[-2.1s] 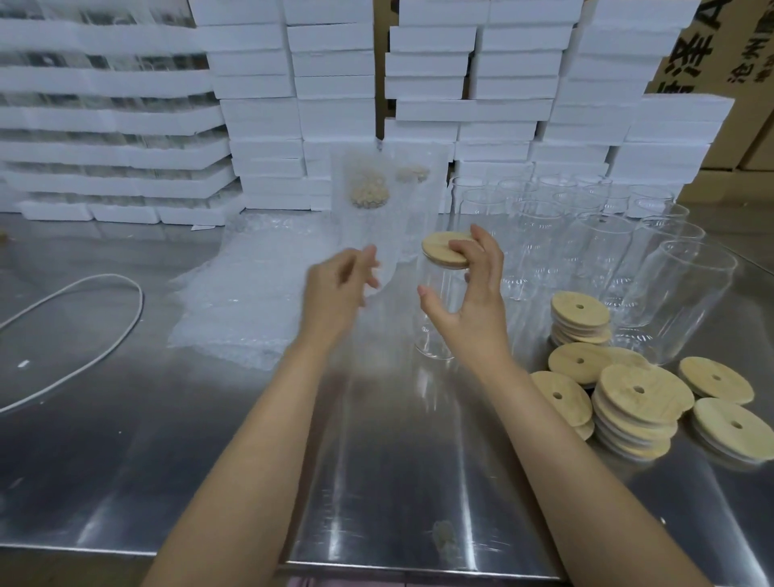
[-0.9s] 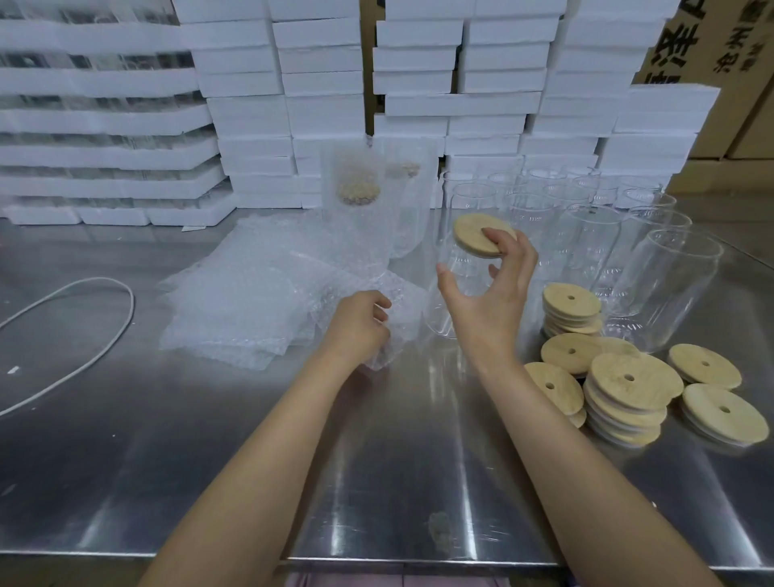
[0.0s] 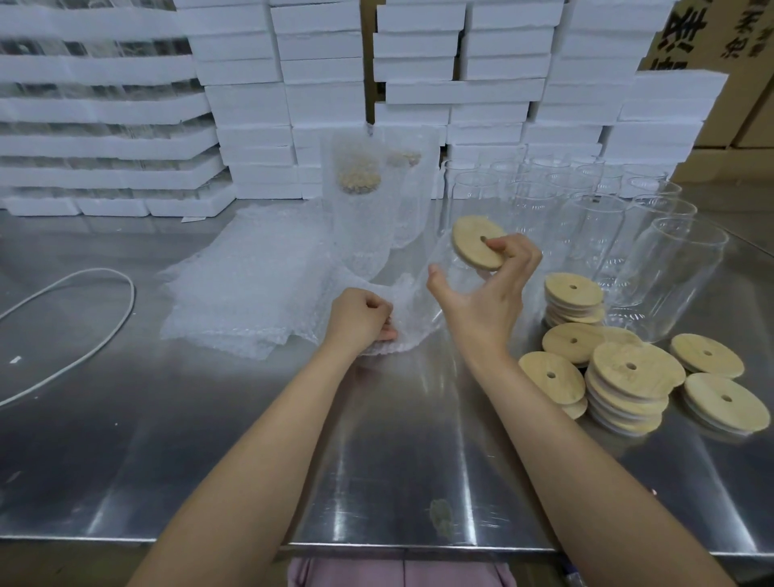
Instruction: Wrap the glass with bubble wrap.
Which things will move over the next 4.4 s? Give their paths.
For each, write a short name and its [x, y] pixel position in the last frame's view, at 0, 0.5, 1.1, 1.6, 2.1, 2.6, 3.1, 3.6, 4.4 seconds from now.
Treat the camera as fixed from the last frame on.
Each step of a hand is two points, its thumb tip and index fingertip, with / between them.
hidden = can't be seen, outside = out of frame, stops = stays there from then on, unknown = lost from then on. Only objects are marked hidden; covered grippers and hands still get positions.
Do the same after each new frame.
clear drinking glass: [443, 281] [438, 278] [448, 288] [414, 281] [415, 274] [399, 262] [402, 256] [428, 278] [422, 290]
round wooden lid: [480, 242] [494, 249] [508, 263] [475, 275] [479, 272] [434, 246] [427, 223] [436, 219] [420, 234]
bubble wrap pouch: [363, 305] [360, 305] [384, 297] [377, 274] [390, 272] [403, 258] [418, 241] [430, 259] [422, 268]
left hand: [383, 304]/[388, 319] [390, 312]/[397, 320] [425, 336]/[408, 271] [425, 297]/[427, 244] [394, 308]/[403, 232] [416, 284]/[383, 210] [435, 276]/[378, 227] [414, 256]/[405, 243] [419, 306]/[386, 256]
right hand: [436, 264]/[491, 243] [448, 251]/[498, 252] [462, 253]/[512, 262] [443, 268]/[475, 289] [451, 250]/[477, 264] [453, 240]/[450, 238] [512, 223]/[507, 216] [461, 227]/[442, 225] [485, 253]/[468, 246]

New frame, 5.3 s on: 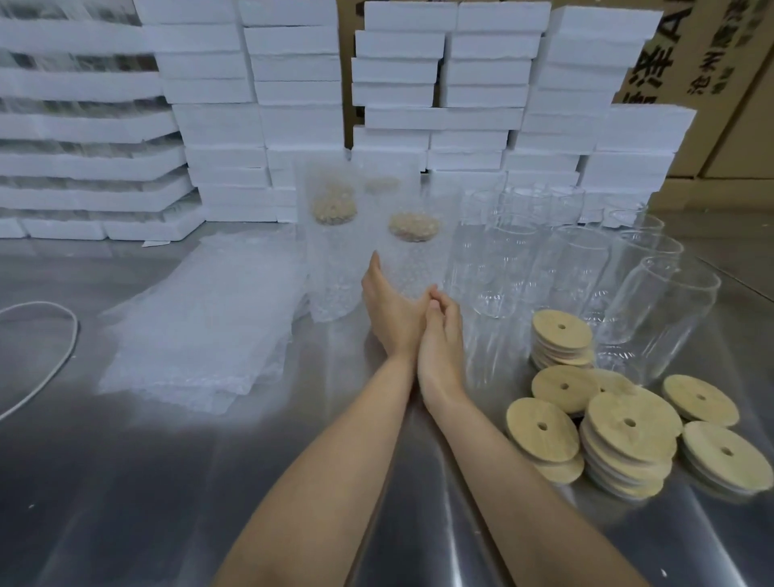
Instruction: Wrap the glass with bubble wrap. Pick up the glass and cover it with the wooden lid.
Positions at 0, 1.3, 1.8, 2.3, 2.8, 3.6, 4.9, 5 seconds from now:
clear drinking glass: [409, 272] [380, 246] [391, 254] stops
round wooden lid: [414, 226] [383, 201] stops
bubble wrap pouch: [411, 254] [382, 233] [391, 240] stops
clear drinking glass: [504, 269] [504, 269] [504, 269] [504, 269] [497, 271] [402, 297] stops
left hand: [433, 283]/[374, 255] [384, 282]/[378, 278] [389, 319]/[397, 303] [470, 336]/[456, 313] [481, 292]/[471, 284] [404, 342]/[373, 306] [421, 343]/[406, 288] [419, 343]/[399, 294]
right hand: [431, 303]/[425, 286] [380, 281]/[398, 257] [412, 331]/[411, 313] [492, 318]/[520, 303] [484, 300]/[519, 290] [417, 336]/[439, 308] [377, 342]/[417, 279] [376, 341]/[414, 278]

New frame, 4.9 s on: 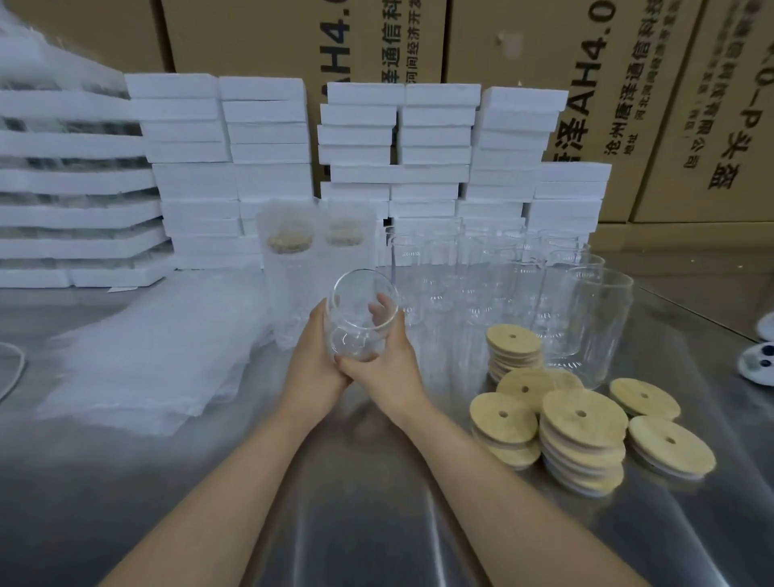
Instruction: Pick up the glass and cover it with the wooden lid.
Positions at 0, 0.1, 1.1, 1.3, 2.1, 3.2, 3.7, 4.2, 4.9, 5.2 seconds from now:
clear drinking glass: [360, 317] [358, 317] [386, 298] [388, 308] [363, 298] [401, 305] [374, 298] [360, 306] [347, 309] [342, 317]
round wooden lid: [514, 338] [514, 338] [514, 338] [514, 338] [514, 338] [514, 338] [514, 338] [514, 338] [522, 336] [481, 327]
left hand: [375, 354]/[356, 297] [374, 354]/[351, 304] [385, 362]/[327, 294] [399, 360]/[358, 287] [383, 326]/[319, 280] [349, 318]/[377, 344] [395, 351]/[338, 289] [373, 328]/[368, 319] [380, 345]/[339, 307] [373, 351]/[325, 304]
right hand: [334, 358]/[372, 297] [332, 356]/[369, 296] [389, 297]/[376, 294] [413, 290]/[379, 296] [398, 303]/[417, 287] [417, 286]/[376, 291] [406, 292]/[395, 283] [409, 297]/[393, 287] [481, 351]/[469, 329] [469, 301]/[463, 282]

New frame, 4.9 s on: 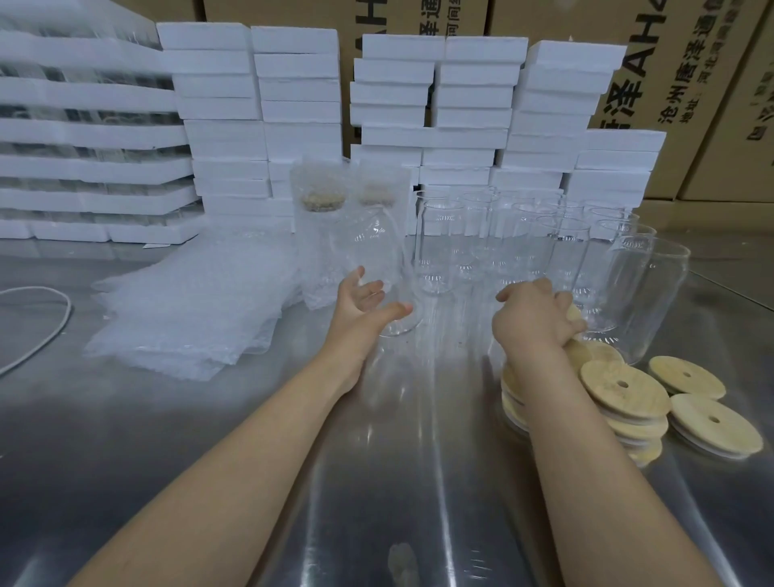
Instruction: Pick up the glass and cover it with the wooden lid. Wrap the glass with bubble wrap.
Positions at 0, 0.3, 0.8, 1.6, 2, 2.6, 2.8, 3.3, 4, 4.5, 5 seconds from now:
clear drinking glass: [377, 271] [372, 279] [375, 283] [386, 288] [419, 300] [418, 303] [412, 304] [407, 303] [466, 281] [425, 289] [437, 290]
round wooden lid: [559, 307] [517, 296] [439, 274] [452, 230] [449, 217] [420, 240] [417, 240] [409, 240] [509, 232] [487, 260] [500, 274]
bubble wrap pouch: hidden hidden hidden hidden hidden hidden [198, 292] [186, 293] [321, 333] [342, 333] [360, 314]
left hand: [412, 307]/[370, 269] [404, 314]/[356, 265] [403, 311]/[347, 270] [413, 316]/[363, 270] [441, 341]/[406, 280] [406, 342]/[413, 300] [308, 279]/[332, 261] [232, 244]/[239, 249] [375, 361]/[366, 358] [365, 330]/[375, 331] [404, 336]/[398, 265]
right hand: [513, 320]/[502, 298] [505, 268]/[500, 248] [453, 260]/[446, 264] [422, 258]/[472, 216] [420, 239]/[451, 210] [400, 253]/[420, 233] [394, 279]/[430, 224] [388, 284]/[435, 223] [465, 251]/[541, 228] [450, 256]/[493, 267] [474, 253]/[505, 281]

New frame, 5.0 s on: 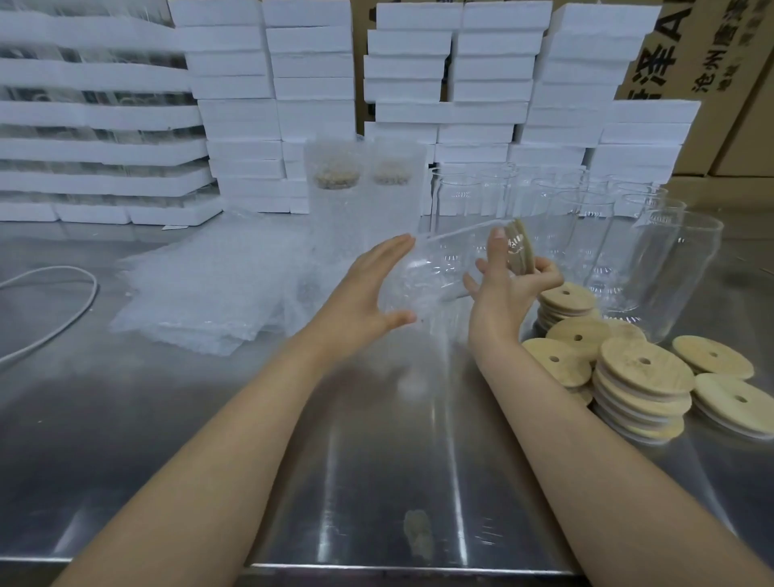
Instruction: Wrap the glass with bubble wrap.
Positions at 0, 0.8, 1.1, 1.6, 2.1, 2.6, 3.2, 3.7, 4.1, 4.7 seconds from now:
clear drinking glass: [453, 266] [396, 271] [383, 246] [382, 268] [397, 272] [400, 274] [405, 269] [385, 241] [384, 231] [371, 224]
round wooden lid: [519, 248] [450, 267] [426, 218] [385, 203] [396, 210] [399, 208] [404, 208] [383, 191] [384, 184] [372, 179]
bubble wrap pouch: [375, 290] [383, 268] [388, 240] [384, 246] [397, 251] [401, 253] [409, 250] [386, 224] [385, 217] [374, 208]
left hand: [419, 313]/[413, 242] [382, 304]/[389, 213] [393, 281]/[355, 199] [411, 270]/[353, 235] [378, 284]/[381, 248] [338, 249]/[345, 246] [422, 308]/[382, 246] [416, 273]/[368, 241] [392, 259]/[352, 228] [387, 248]/[345, 233]
right hand: [492, 228]/[523, 258] [437, 234]/[427, 264] [410, 223]/[430, 232] [474, 212]/[472, 206] [435, 238]/[433, 243] [444, 246]/[444, 241] [465, 267]/[450, 276] [414, 273]/[421, 251] [392, 263]/[411, 241] [381, 251]/[396, 234]

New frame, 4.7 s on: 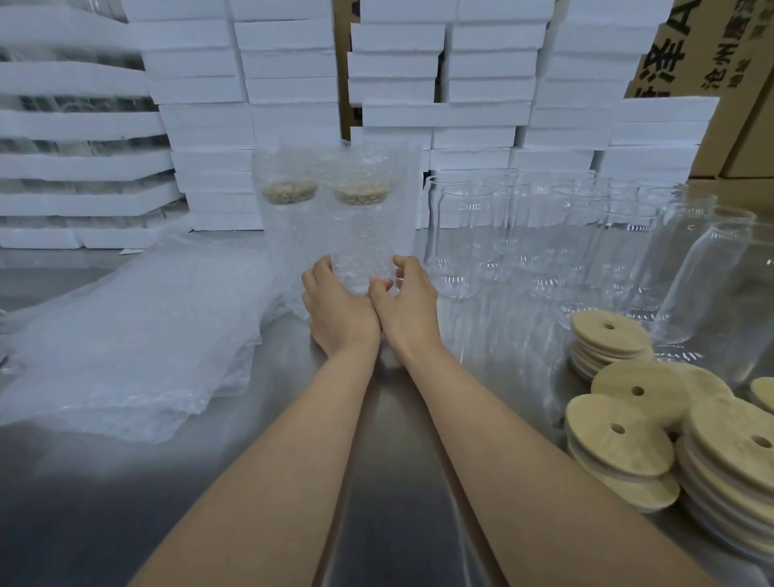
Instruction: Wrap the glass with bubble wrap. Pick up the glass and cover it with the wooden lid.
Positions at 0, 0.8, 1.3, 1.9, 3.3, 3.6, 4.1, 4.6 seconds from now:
clear drinking glass: [458, 242] [458, 242] [468, 247] [443, 298] [434, 302] [437, 311] [465, 305] [448, 297]
left hand: [382, 273]/[331, 257] [447, 278]/[439, 256] [444, 248]/[430, 240] [441, 323]/[404, 286] [405, 279]/[449, 305] [390, 273]/[473, 349] [389, 284]/[403, 334] [463, 354]/[396, 282]
right hand: [376, 278]/[393, 256] [486, 280]/[498, 265] [470, 277]/[501, 259] [462, 351]/[464, 311] [479, 261]/[426, 264] [477, 276]/[399, 309] [509, 272]/[435, 297] [489, 270]/[502, 236]

